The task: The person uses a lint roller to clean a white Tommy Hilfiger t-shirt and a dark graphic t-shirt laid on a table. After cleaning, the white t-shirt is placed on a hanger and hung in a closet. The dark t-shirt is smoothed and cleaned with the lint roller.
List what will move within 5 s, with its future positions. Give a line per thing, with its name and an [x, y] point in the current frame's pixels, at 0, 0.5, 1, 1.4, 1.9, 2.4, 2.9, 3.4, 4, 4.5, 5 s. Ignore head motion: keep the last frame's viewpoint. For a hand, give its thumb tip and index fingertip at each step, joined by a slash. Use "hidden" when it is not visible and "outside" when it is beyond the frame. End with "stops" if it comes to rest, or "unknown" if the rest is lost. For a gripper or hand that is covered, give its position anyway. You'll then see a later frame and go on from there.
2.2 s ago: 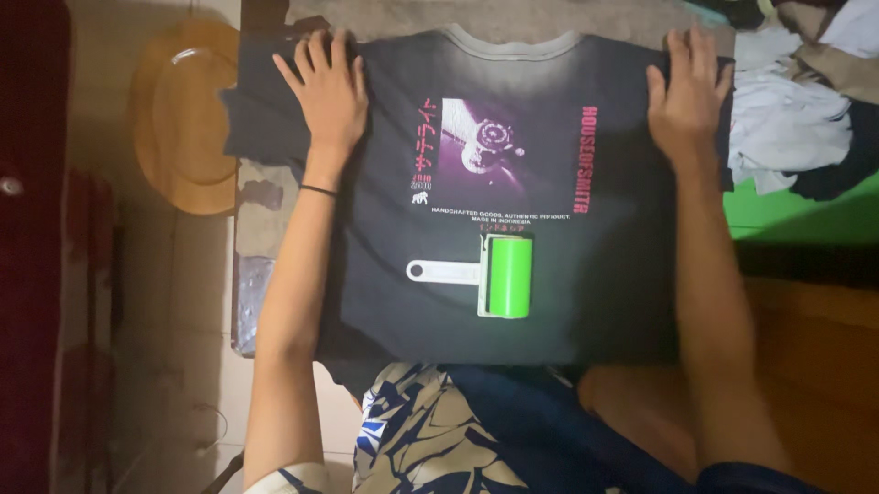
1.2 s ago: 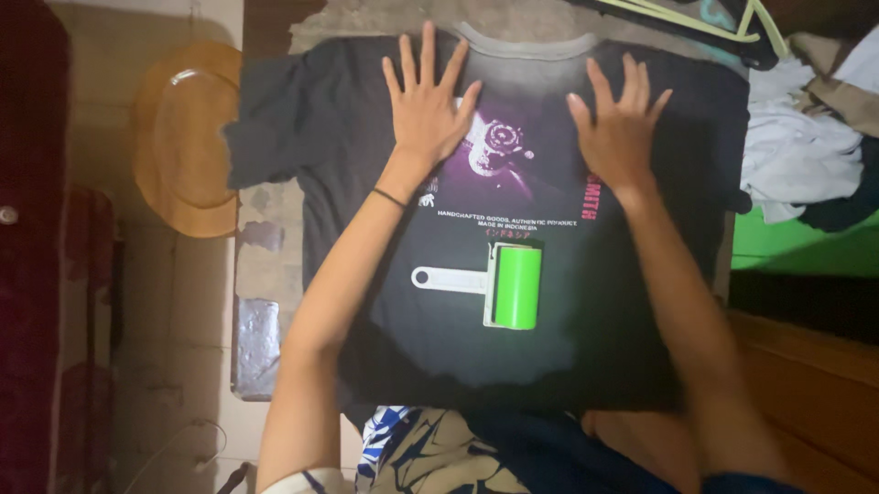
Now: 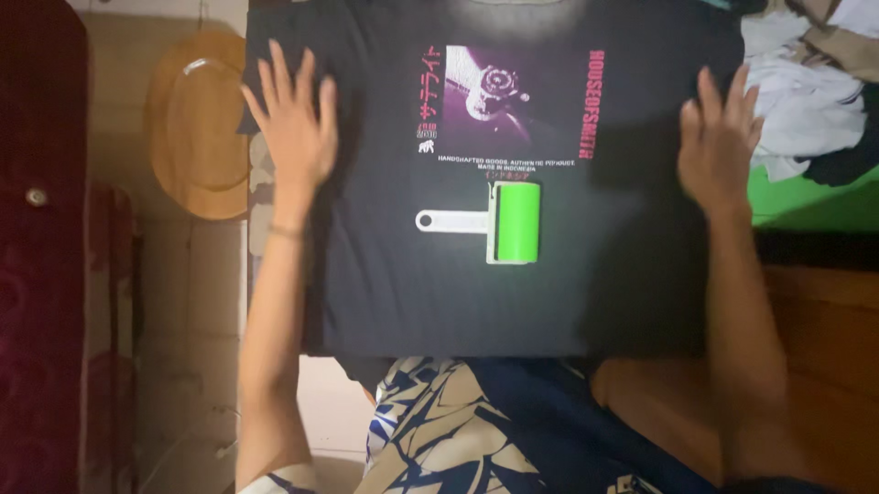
green lint roller with white handle: [507, 222] [507, 222] [507, 222] [489, 226] [363, 297] [302, 107] [315, 207] [345, 1] outside [383, 136] outside
dark graphic t-shirt: [508, 162] [510, 142] [503, 162] stops
left hand: [330, 83]/[307, 51] [330, 235]/[315, 201] [303, 255]/[297, 249] [301, 273]/[279, 259] [305, 102]/[291, 92] [278, 94]/[274, 79] [277, 98]/[264, 78] [271, 106]/[261, 84] [270, 107]/[257, 86] [328, 48]/[306, 14] [328, 61]/[303, 27]
right hand: [688, 108]/[705, 71] [680, 247]/[700, 216] [508, 278]/[505, 246] [457, 238]/[436, 198] [425, 325]/[394, 313] [368, 146]/[329, 131] [382, 248]/[351, 235] outside outside [430, 138]/[414, 136] [377, 2]/[358, 0]

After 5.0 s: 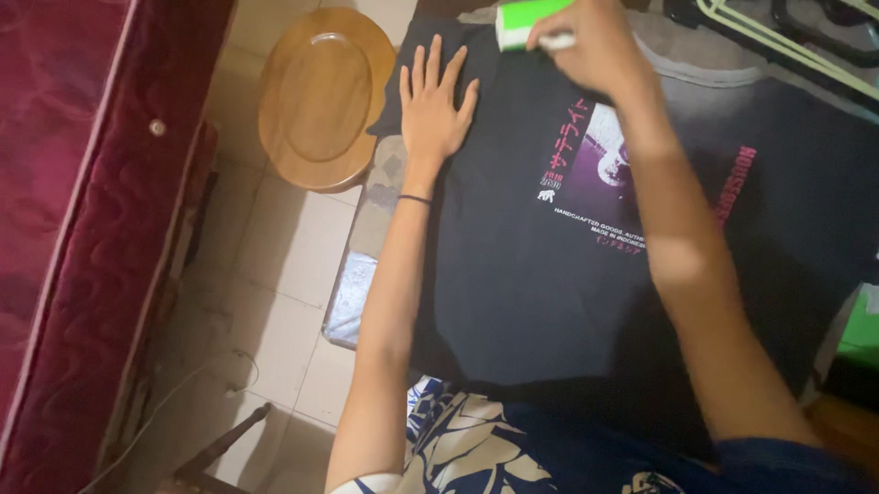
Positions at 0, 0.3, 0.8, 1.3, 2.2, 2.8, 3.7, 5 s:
green lint roller with white handle: [536, 25] [546, 159] [576, 42] [589, 157] [606, 73] [546, 110] [503, 149] [517, 85]
right hand: [549, 48]/[532, 41] [569, 187]/[547, 177] [583, 75]/[564, 68] [595, 201]/[575, 186] [606, 111]/[592, 99] [565, 133]/[543, 126] [509, 174]/[495, 161] [540, 102]/[515, 89]

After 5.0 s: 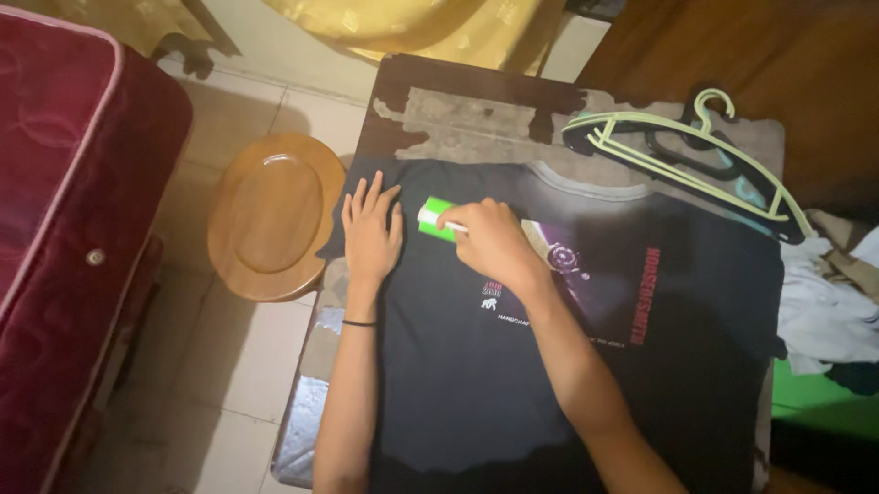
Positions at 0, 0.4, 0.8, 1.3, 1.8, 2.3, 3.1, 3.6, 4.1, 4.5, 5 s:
green lint roller with white handle: [445, 220] [450, 256] [466, 219] [460, 236] [469, 230] [469, 213] [468, 232] [474, 195] [466, 231] [468, 217] [471, 185]
right hand: [466, 235]/[443, 224] [470, 254]/[447, 250] [491, 256]/[459, 241] [487, 250]/[459, 243] [492, 250]/[465, 242] [491, 242]/[460, 228] [490, 243]/[463, 237] [488, 231]/[460, 220] [491, 240]/[462, 234] [490, 237]/[462, 226] [491, 225]/[458, 209]

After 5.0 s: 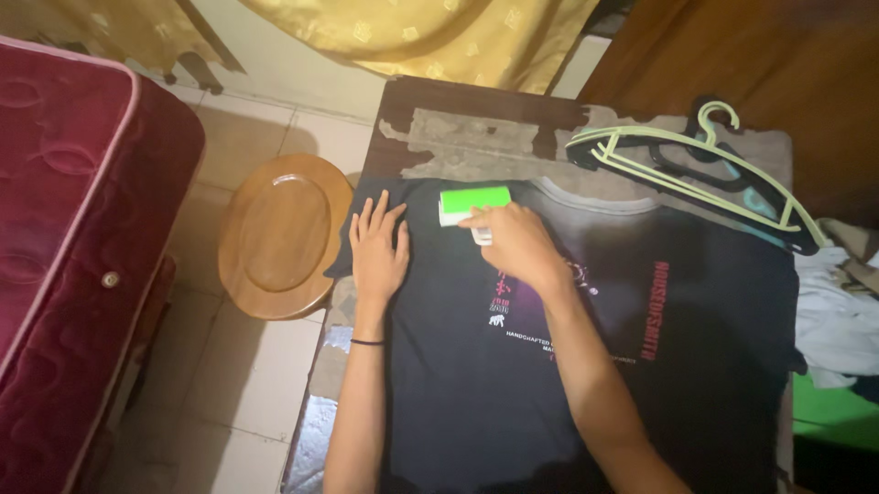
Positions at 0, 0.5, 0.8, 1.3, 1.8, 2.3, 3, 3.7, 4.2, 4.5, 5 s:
green lint roller with white handle: [474, 206] [474, 238] [477, 208] [449, 342] [468, 243] [431, 300] [447, 335] [506, 275] [488, 207] [511, 315] [524, 225]
left hand: [404, 227]/[403, 208] [404, 230]/[402, 211] [404, 231]/[402, 212] [395, 234]/[393, 210] [389, 233]/[373, 211] [387, 232]/[371, 211] [388, 231]/[371, 208] [431, 236]/[431, 212] [438, 240]/[433, 216] [442, 238]/[432, 216] [456, 241]/[447, 213]
right hand: [494, 245]/[461, 230] [486, 262]/[464, 251] [483, 239]/[466, 226] [465, 380]/[437, 363] [476, 271]/[458, 261] [453, 342]/[425, 328] [457, 372]/[434, 360] [530, 290]/[517, 278] [498, 228]/[485, 219] [530, 320]/[515, 310] [530, 243]/[520, 236]

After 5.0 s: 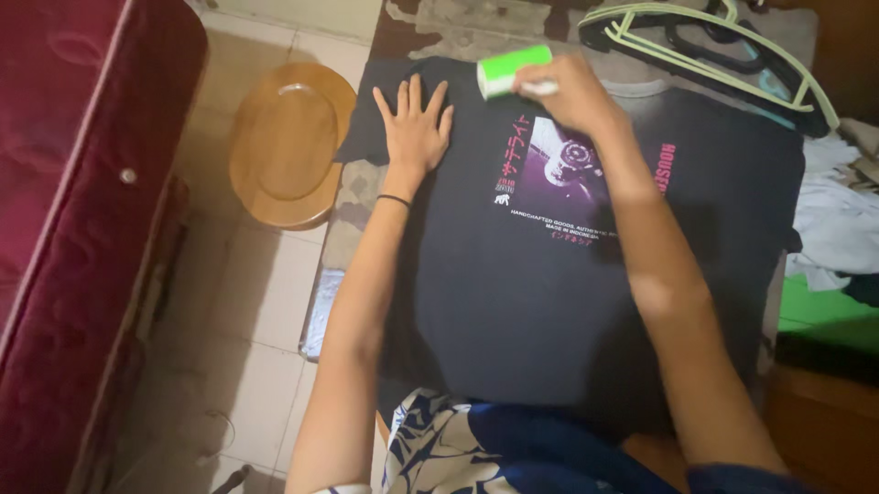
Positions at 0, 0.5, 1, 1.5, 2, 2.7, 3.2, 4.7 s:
green lint roller with white handle: [514, 73] [552, 214] [564, 77] [586, 239] [623, 95] [634, 242] [685, 134] [673, 240]
left hand: [448, 113]/[439, 85] [512, 129]/[509, 96] [510, 131]/[506, 100] [520, 135]/[520, 101] [525, 136]/[529, 99] [586, 148]/[586, 113] [593, 155]/[598, 113] [624, 152]/[632, 116]
right hand: [520, 94]/[510, 86] [571, 240]/[548, 228] [567, 90]/[561, 80] [600, 273]/[580, 257] [624, 112]/[618, 101] [637, 281]/[625, 265] [691, 153]/[682, 145] [684, 255]/[673, 241]

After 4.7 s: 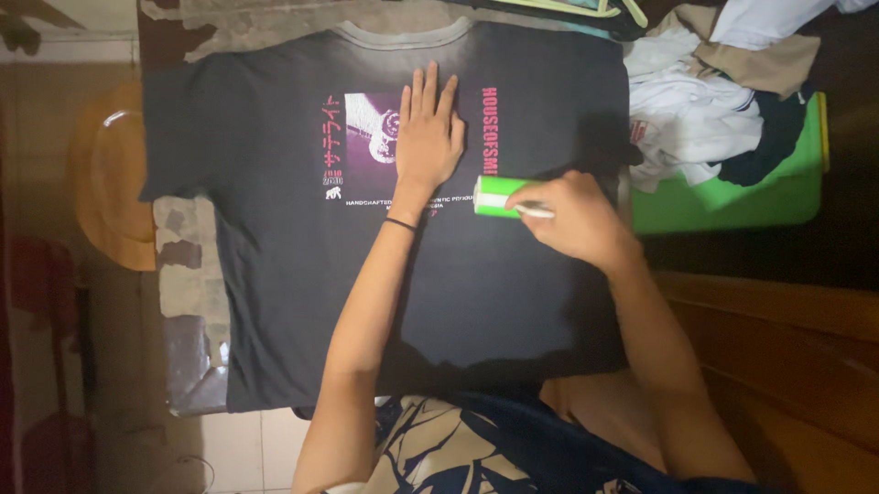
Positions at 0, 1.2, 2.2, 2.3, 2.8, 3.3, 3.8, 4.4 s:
green lint roller with white handle: [511, 198] [554, 88] [593, 177] [599, 157] [578, 241] [586, 153] [566, 56] [553, 192]
left hand: [456, 115]/[452, 77] [459, 117]/[455, 80] [520, 155]/[520, 116] [520, 155]/[519, 115] [520, 155]/[517, 115] [511, 143]/[509, 108] [485, 101]/[477, 65] [489, 101]/[483, 64]
right hand: [524, 209]/[511, 199] [561, 108]/[550, 101] [603, 200]/[592, 189] [607, 176]/[596, 167] [590, 265]/[578, 257] [591, 187]/[583, 182] [571, 82]/[558, 80] [569, 215]/[558, 203]

